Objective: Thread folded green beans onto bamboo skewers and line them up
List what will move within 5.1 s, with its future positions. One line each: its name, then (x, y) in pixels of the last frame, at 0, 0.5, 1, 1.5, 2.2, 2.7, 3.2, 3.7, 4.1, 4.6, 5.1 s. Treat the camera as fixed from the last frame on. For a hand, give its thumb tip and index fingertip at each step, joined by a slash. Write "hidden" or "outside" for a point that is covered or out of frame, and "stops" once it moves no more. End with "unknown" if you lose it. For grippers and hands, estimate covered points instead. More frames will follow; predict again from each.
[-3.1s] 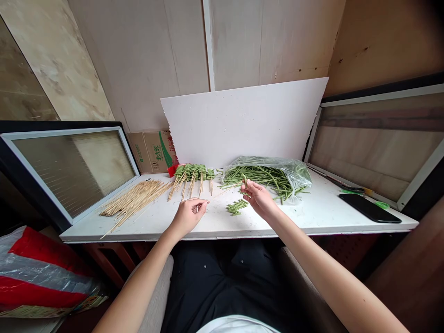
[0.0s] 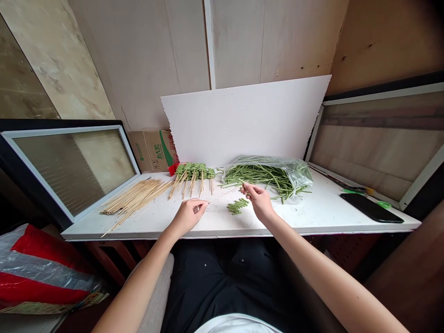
bamboo skewer: (219, 195) (222, 194) (223, 196) (225, 196) (225, 198) (224, 203) (222, 206) (216, 202) (216, 206) (219, 199) (220, 201)
green bean piece: hidden (248, 180) (246, 181) (247, 181) (246, 185) (240, 190) (234, 193) (223, 197) (223, 205) (220, 199) (222, 201)
left hand: (207, 205)/(209, 206) (204, 204)/(206, 209) (204, 207)/(207, 213) (210, 206)/(211, 209) (209, 212)/(213, 215) (211, 211)/(214, 219) (220, 213)/(219, 218) (207, 208)/(209, 211) (203, 211)/(204, 214) stops

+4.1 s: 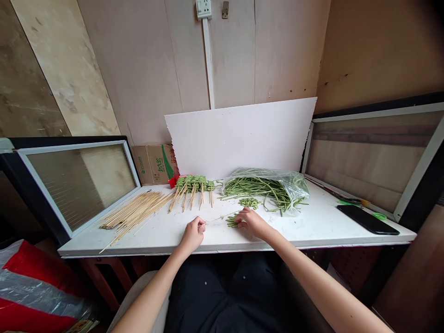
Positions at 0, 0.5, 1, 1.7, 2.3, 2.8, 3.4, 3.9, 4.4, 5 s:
green bean piece: hidden (242, 203) (242, 204) (240, 205) (240, 205) (239, 205) (242, 205) (233, 210) (229, 215) (225, 209)
right hand: (239, 223)/(235, 225) (242, 205)/(241, 206) (244, 204)/(241, 204) (242, 205)/(239, 205) (242, 205)/(239, 209) (241, 205)/(239, 209) (242, 203)/(242, 206) (234, 210)/(235, 214) (229, 216)/(231, 219) (233, 224)/(231, 225)

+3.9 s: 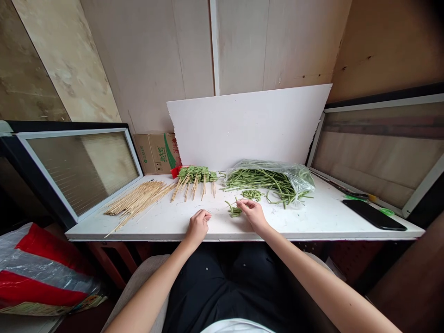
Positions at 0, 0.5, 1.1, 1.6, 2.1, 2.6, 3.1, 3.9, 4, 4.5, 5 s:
green bean piece: (237, 201) (233, 206) (229, 200) (229, 200) (230, 203) (231, 203) (229, 203) (229, 205) (229, 205) (230, 205) (227, 199)
green bean piece: hidden hidden hidden (244, 195) (248, 196) (248, 196) (247, 197) (245, 198) (245, 198) (233, 205) (229, 198)
right hand: (239, 202)/(239, 205) (233, 207)/(234, 210) (236, 215)/(234, 216) (244, 201)/(244, 200) (250, 196)/(246, 198) (249, 197)/(246, 198) (249, 197)/(246, 198) (246, 198)/(244, 201) (246, 198)/(245, 201) (233, 205)/(235, 209) (239, 201)/(237, 206)

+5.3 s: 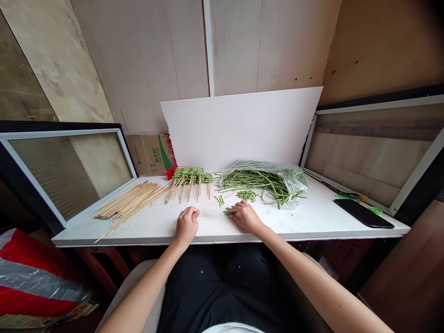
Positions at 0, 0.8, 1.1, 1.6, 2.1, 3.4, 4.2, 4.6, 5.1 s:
green bean piece: hidden (241, 196) (241, 195) (240, 195) (240, 196) (238, 197) (229, 202) (225, 197) (227, 199)
right hand: (228, 215)/(228, 215) (243, 196)/(241, 199) (242, 197)/(240, 196) (242, 197)/(240, 197) (242, 198)/(240, 197) (240, 196)/(238, 197) (228, 205)/(229, 205) (235, 198)/(231, 197) (230, 209)/(230, 212)

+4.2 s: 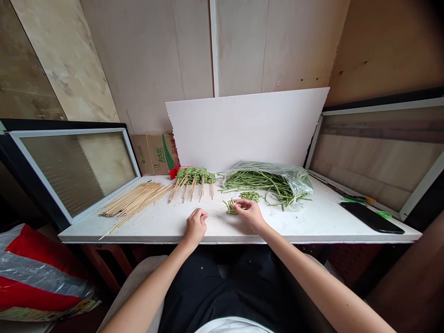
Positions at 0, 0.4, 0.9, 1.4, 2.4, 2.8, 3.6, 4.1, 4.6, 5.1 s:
green bean piece: hidden hidden hidden (236, 205) (243, 195) stops
right hand: (232, 205)/(233, 205) (238, 199)/(235, 198) (234, 210)/(233, 213) (238, 205)/(233, 205) (246, 197)/(245, 193) (245, 197)/(244, 194) (244, 198)/(245, 195) (243, 199)/(244, 197) stops

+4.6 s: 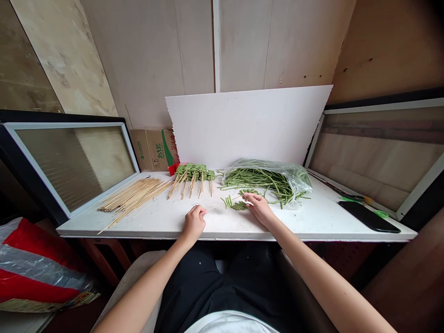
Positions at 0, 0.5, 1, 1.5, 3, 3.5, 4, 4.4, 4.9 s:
green bean piece: (243, 195) (241, 194) (234, 200) stops
right hand: (246, 194)/(243, 195) (243, 194)/(241, 196) (235, 199)/(235, 202) (237, 201)/(235, 205) (243, 196)/(242, 194) (246, 193)/(243, 196) (247, 194)/(244, 195) (246, 195)/(245, 197) (243, 196)/(243, 198)

